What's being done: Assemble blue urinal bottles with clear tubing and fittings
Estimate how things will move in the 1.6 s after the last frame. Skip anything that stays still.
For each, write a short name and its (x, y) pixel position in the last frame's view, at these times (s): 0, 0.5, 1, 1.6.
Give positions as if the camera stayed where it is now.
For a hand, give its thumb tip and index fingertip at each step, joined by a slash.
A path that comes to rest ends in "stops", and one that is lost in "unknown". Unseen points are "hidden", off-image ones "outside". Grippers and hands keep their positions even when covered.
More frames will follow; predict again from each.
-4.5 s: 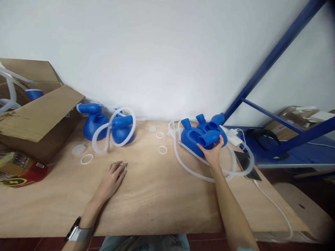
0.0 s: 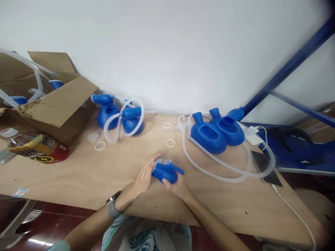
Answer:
small blue urinal funnel with handle: (165, 172) (162, 173) (156, 162) (156, 164)
translucent plastic cap with strap: (161, 162) (150, 166) (147, 161) (151, 166)
left hand: (153, 160)/(162, 154) (158, 161)/(161, 163) (154, 158)/(155, 157) (157, 163)/(159, 162)
right hand: (162, 178)/(163, 165) (159, 180)/(158, 163) (161, 162)/(158, 152) (162, 163)/(159, 164)

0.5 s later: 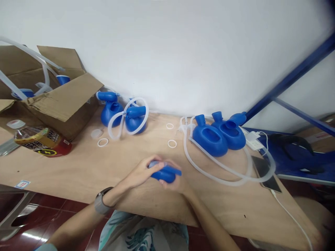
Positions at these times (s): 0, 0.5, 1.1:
small blue urinal funnel with handle: (164, 172) (158, 162) (159, 164)
left hand: (161, 160)/(164, 162) (157, 158)/(158, 156) (159, 162)/(161, 161)
right hand: (161, 180)/(160, 163) (163, 161)/(161, 152) (164, 163)/(161, 163)

